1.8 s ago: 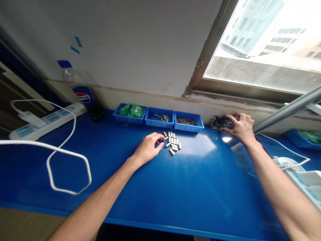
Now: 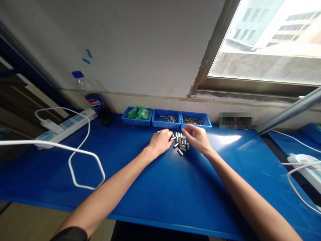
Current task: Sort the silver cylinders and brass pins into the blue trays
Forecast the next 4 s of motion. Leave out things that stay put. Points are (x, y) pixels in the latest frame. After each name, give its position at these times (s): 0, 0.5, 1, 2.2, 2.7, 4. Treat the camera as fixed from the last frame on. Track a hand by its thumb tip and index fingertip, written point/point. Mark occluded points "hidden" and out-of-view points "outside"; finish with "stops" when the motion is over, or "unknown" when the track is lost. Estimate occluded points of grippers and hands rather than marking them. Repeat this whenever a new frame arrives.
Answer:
silver cylinder: hidden hidden hidden (175, 132) (175, 126) hidden
left hand: (173, 140)/(172, 140) (177, 138)/(176, 136) (172, 138)/(176, 135) (174, 134)/(171, 131) (174, 135)/(170, 135) (176, 137)/(171, 132)
right hand: (182, 130)/(184, 134) (180, 135)/(179, 135) (179, 132)/(179, 131) (177, 133)/(175, 129) (177, 132)/(176, 125) (177, 135)/(176, 132)

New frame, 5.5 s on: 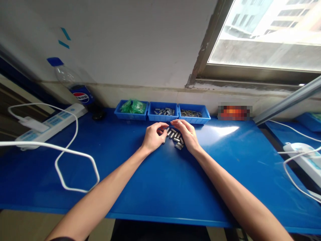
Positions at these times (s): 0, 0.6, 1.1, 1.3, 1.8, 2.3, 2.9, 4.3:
silver cylinder: hidden (166, 132) (170, 126) (170, 126) hidden hidden hidden hidden
silver cylinder: hidden hidden hidden hidden (163, 136) (163, 126) (169, 127) hidden
left hand: (167, 131)/(170, 127) (166, 133)/(168, 133) (172, 129)/(167, 126) (169, 130)/(167, 127) (164, 138)/(165, 136) (164, 128)/(166, 127) (169, 129)/(165, 126) (170, 137)/(175, 135)
right hand: (179, 122)/(172, 124) (181, 121)/(176, 126) (172, 130)/(171, 126) (172, 130)/(172, 127) (177, 127)/(178, 113) (178, 125)/(177, 120) (172, 129)/(171, 125) (180, 123)/(178, 122)

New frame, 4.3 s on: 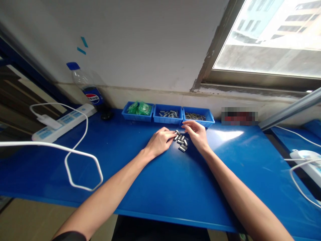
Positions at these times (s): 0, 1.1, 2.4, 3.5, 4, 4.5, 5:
silver cylinder: (176, 137) (175, 130) hidden hidden hidden hidden hidden
silver cylinder: hidden hidden hidden (176, 129) (177, 118) hidden hidden
left hand: (174, 139)/(179, 137) (175, 130)/(167, 125) (183, 144)/(185, 144) (177, 132)/(172, 129) (172, 142)/(171, 139) (173, 136)/(174, 135) (175, 131)/(173, 129)
right hand: (184, 126)/(183, 124) (176, 132)/(174, 129) (190, 124)/(187, 123) (177, 132)/(175, 128) (179, 130)/(178, 117) (181, 129)/(180, 121) (180, 129)/(177, 127)

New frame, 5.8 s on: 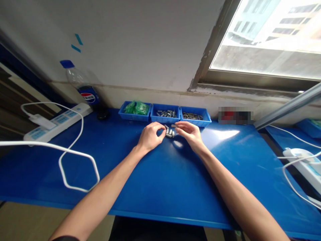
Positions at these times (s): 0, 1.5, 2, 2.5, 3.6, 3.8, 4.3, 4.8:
silver cylinder: hidden hidden hidden hidden (168, 128) (172, 131) (175, 114) hidden
left hand: (166, 131)/(166, 131) (171, 128)/(169, 129) (168, 130)/(169, 131) (167, 133)/(167, 133) (169, 129)/(166, 126) (172, 131)/(166, 127) (168, 129)/(167, 130) (169, 136)/(171, 135)

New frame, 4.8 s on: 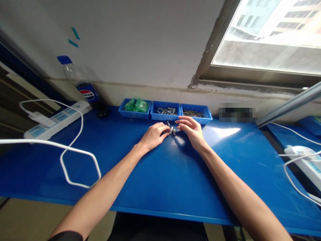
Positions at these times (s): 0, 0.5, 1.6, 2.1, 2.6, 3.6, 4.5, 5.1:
silver cylinder: hidden hidden hidden hidden (169, 124) (176, 125) hidden hidden
left hand: (170, 134)/(171, 132) (171, 128)/(168, 125) (173, 138)/(178, 133) (172, 136)/(175, 134) (169, 126)/(170, 119) (170, 134)/(172, 132) (170, 128)/(170, 123) (172, 132)/(172, 126)
right hand: (180, 124)/(179, 118) (177, 126)/(175, 123) (183, 123)/(182, 116) (182, 123)/(181, 117) (179, 125)/(177, 122) (177, 126)/(178, 122) (179, 125)/(177, 121) (174, 129)/(173, 127)

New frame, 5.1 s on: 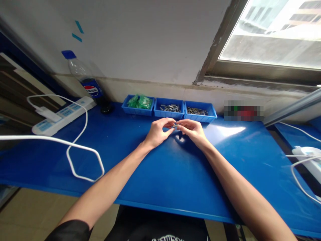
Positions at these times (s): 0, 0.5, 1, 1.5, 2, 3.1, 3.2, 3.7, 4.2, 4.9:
silver cylinder: hidden hidden (171, 122) (176, 124) (177, 113) hidden hidden hidden hidden hidden
left hand: (175, 129)/(176, 123) (170, 129)/(173, 128) (171, 120)/(174, 118) (175, 125)/(172, 118) (172, 130)/(176, 125) (172, 126)/(174, 120) (173, 124)/(173, 117) (175, 124)/(172, 115) (171, 123)/(169, 126) (168, 131)/(162, 135)
right hand: (178, 127)/(176, 125) (181, 124)/(181, 112) (184, 122)/(183, 116) (178, 127)/(175, 122) (180, 125)/(180, 115) (183, 124)/(181, 117) (182, 123)/(181, 118) (177, 127)/(175, 125) (183, 122)/(181, 117) (178, 126)/(185, 138)

